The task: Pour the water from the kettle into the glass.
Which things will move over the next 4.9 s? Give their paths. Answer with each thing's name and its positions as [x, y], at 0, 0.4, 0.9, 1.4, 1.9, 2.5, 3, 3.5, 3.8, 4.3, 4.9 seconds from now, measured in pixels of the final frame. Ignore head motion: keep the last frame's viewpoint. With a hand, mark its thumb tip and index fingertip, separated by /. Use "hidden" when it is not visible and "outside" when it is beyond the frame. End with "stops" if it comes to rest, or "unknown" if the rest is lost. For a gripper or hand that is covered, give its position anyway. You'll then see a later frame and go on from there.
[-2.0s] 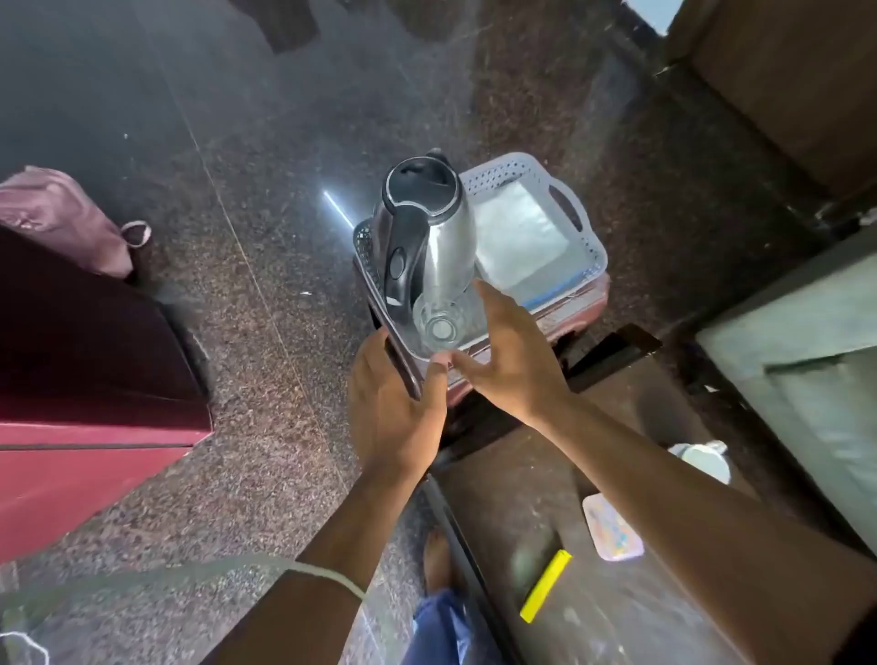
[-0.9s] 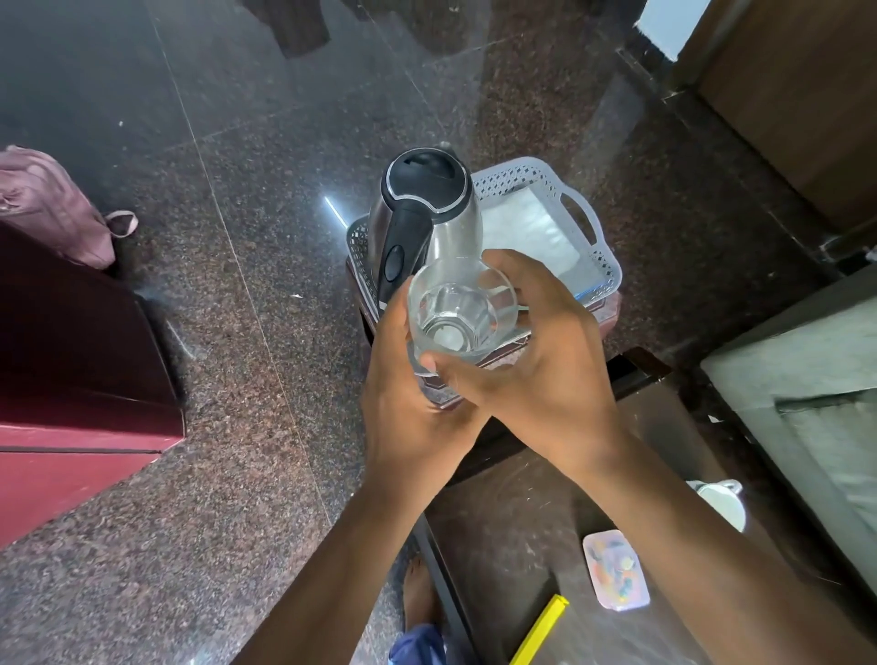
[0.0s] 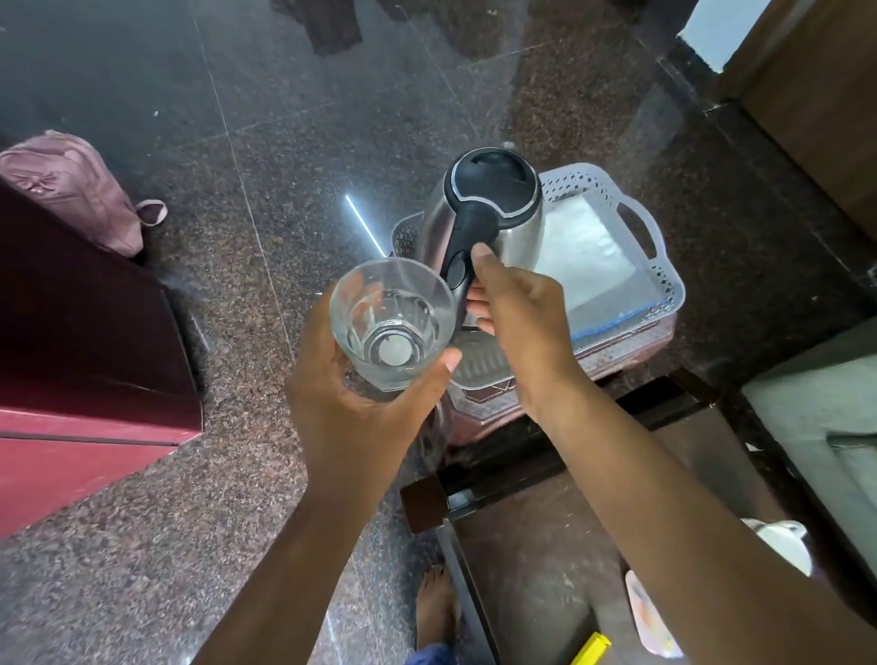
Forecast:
clear drinking glass: [393, 325] [351, 306] [357, 278] [474, 239] outside outside outside outside outside outside outside
steel kettle with black lid: [482, 222] [478, 217] [483, 229] [731, 201] outside hidden hidden hidden hidden hidden hidden
left hand: [448, 347]/[362, 280] [405, 327]/[323, 268] [410, 301]/[333, 243] [531, 277]/[444, 190] outside outside outside outside outside outside outside
right hand: [473, 246]/[472, 299] [447, 227]/[423, 284] [480, 230]/[461, 303] [764, 233]/[692, 351] unknown

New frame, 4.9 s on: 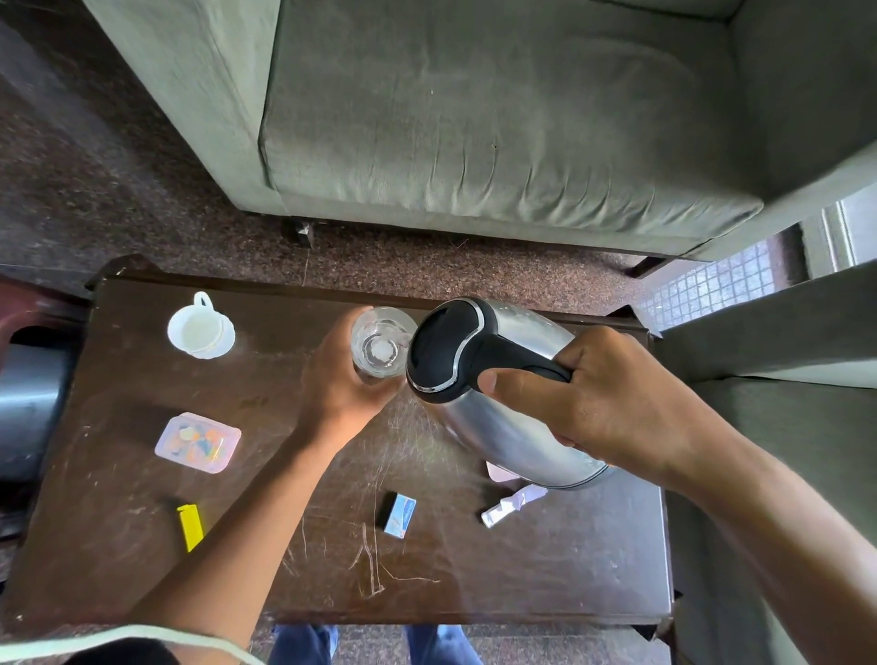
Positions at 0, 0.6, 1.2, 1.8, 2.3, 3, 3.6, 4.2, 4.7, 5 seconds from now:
clear drinking glass: [382, 343] [382, 348] [379, 354] [380, 354] [379, 352] [379, 351] [379, 349] [362, 338] [364, 346] [365, 350]
steel kettle with black lid: [499, 387] [504, 389] [509, 393] [512, 392] [517, 390] [511, 395] [501, 397] [479, 355] [490, 295] [486, 290]
left hand: [411, 371]/[372, 312] [417, 373]/[379, 319] [417, 381]/[382, 327] [419, 383]/[376, 325] [412, 382]/[370, 324] [416, 380]/[373, 323] [413, 374]/[370, 318] [401, 365]/[357, 309] [391, 374]/[352, 324] [389, 376]/[352, 328]
right hand: [487, 387]/[575, 406] [485, 384]/[580, 423] [485, 388]/[584, 414] [487, 389]/[588, 399] [498, 385]/[589, 404] [488, 390]/[579, 418] [487, 393]/[581, 420] [505, 375]/[588, 444] [516, 349]/[554, 422] [507, 344]/[542, 410]

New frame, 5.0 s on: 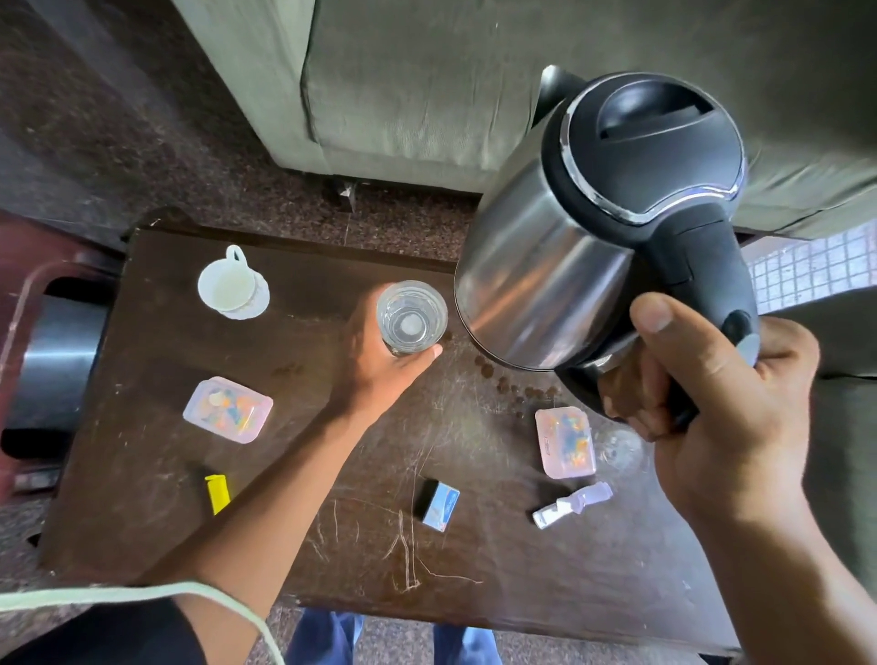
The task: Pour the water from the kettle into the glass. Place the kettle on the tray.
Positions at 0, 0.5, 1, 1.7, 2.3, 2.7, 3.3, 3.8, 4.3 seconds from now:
clear drinking glass: [411, 318] [416, 321] [427, 326] stops
steel kettle with black lid: [600, 230] [600, 226] [574, 204] [136, 100] outside outside outside outside outside
left hand: [437, 350]/[398, 292] [445, 350]/[406, 294] [440, 367]/[379, 268] [19, 253]/outside outside outside outside outside outside
right hand: [630, 308]/[669, 404] [632, 297]/[669, 390] [616, 253]/[682, 376] unknown

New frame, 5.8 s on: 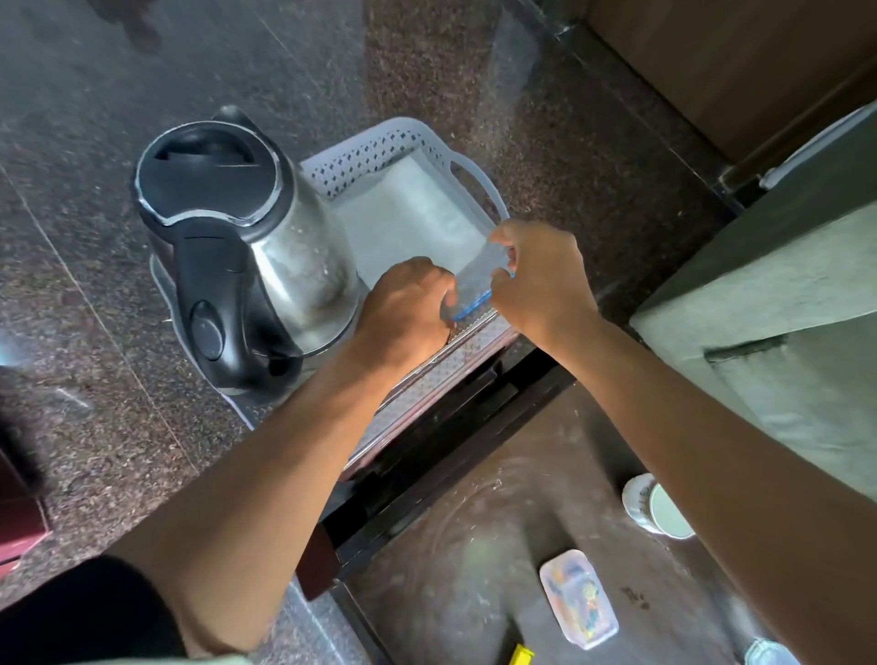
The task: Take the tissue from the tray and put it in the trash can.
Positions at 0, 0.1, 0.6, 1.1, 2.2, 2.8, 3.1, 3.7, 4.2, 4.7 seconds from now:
clear zip bag with blue seal: [418, 233] [418, 230] [410, 230] [408, 231] [838, 395] outside outside outside outside outside
white tissue: [408, 219] [408, 219] [398, 214] [395, 221] outside outside outside outside outside outside
left hand: [434, 321]/[444, 306] [434, 309]/[445, 304] [419, 301]/[418, 299] [436, 309]/[388, 260] [770, 392]/[771, 385] outside outside outside outside outside
right hand: [501, 270]/[497, 228] [500, 265]/[497, 228] [474, 231]/[496, 229] [480, 261]/[480, 259] outside outside outside outside outside outside

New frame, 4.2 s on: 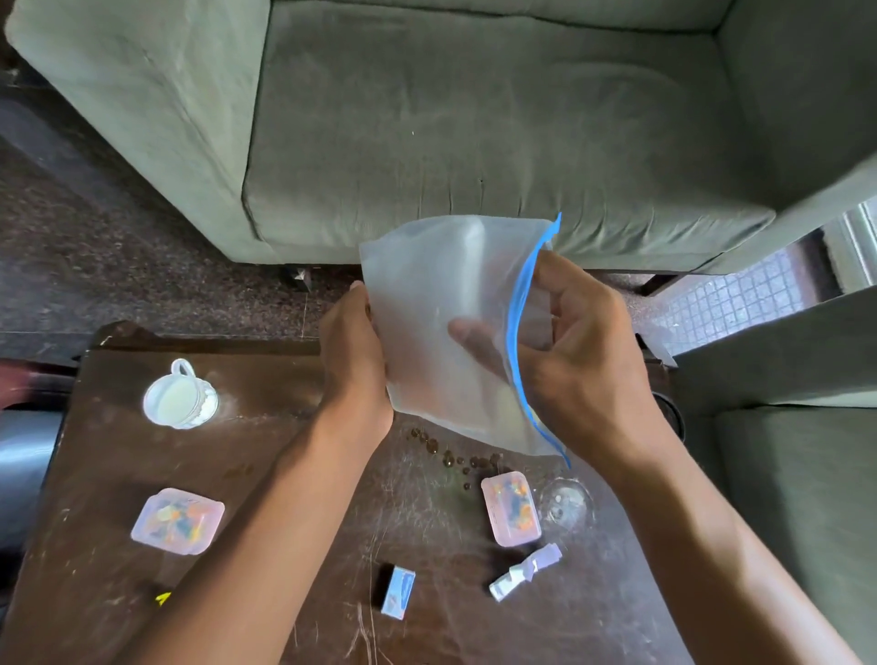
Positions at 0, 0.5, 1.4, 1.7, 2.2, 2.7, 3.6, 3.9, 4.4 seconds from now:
clear zip bag with blue seal: [459, 329] [512, 339] [540, 351] [510, 356] [505, 359] [504, 359] [436, 338] [327, 348] [75, 350]
white tissue: [445, 326] [507, 336] [712, 371] [748, 420] [691, 422] [646, 419] [689, 418] stops
left hand: [368, 292]/[384, 303] [419, 310]/[433, 299] [477, 357]/[490, 330] [463, 359]/[476, 336] [465, 370]/[479, 350] [466, 369]/[477, 343] [343, 340]/[350, 306] [154, 356]/[182, 342] outside
right hand: [449, 324]/[489, 301] [522, 343]/[564, 341] [764, 394]/[764, 367] [821, 411]/[806, 375] [783, 439]/[734, 403] [708, 425]/[668, 399] [482, 356]/[473, 332] [320, 370]/[316, 342] outside

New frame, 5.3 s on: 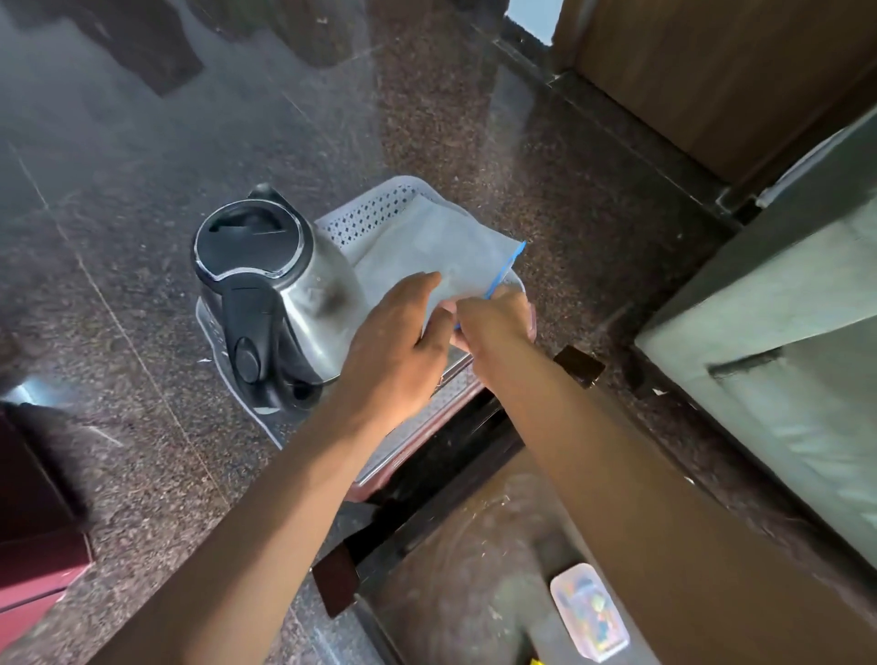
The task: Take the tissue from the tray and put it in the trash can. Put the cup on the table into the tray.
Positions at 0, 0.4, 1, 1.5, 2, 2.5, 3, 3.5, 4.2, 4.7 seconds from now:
clear zip bag with blue seal: [438, 258] [432, 265] [424, 275] stops
white cup: outside outside outside outside outside outside outside outside [827, 579] [668, 483]
left hand: [443, 303]/[434, 275] [445, 307]/[439, 290] [431, 353]/[418, 360] [515, 356]/[527, 325] outside outside outside outside [876, 643]/[813, 527] [700, 532]/[656, 443]
right hand: [452, 312]/[463, 290] [495, 307]/[511, 274] [445, 323]/[469, 333] [564, 347]/[558, 329] outside outside outside outside outside [644, 528]/[703, 506]

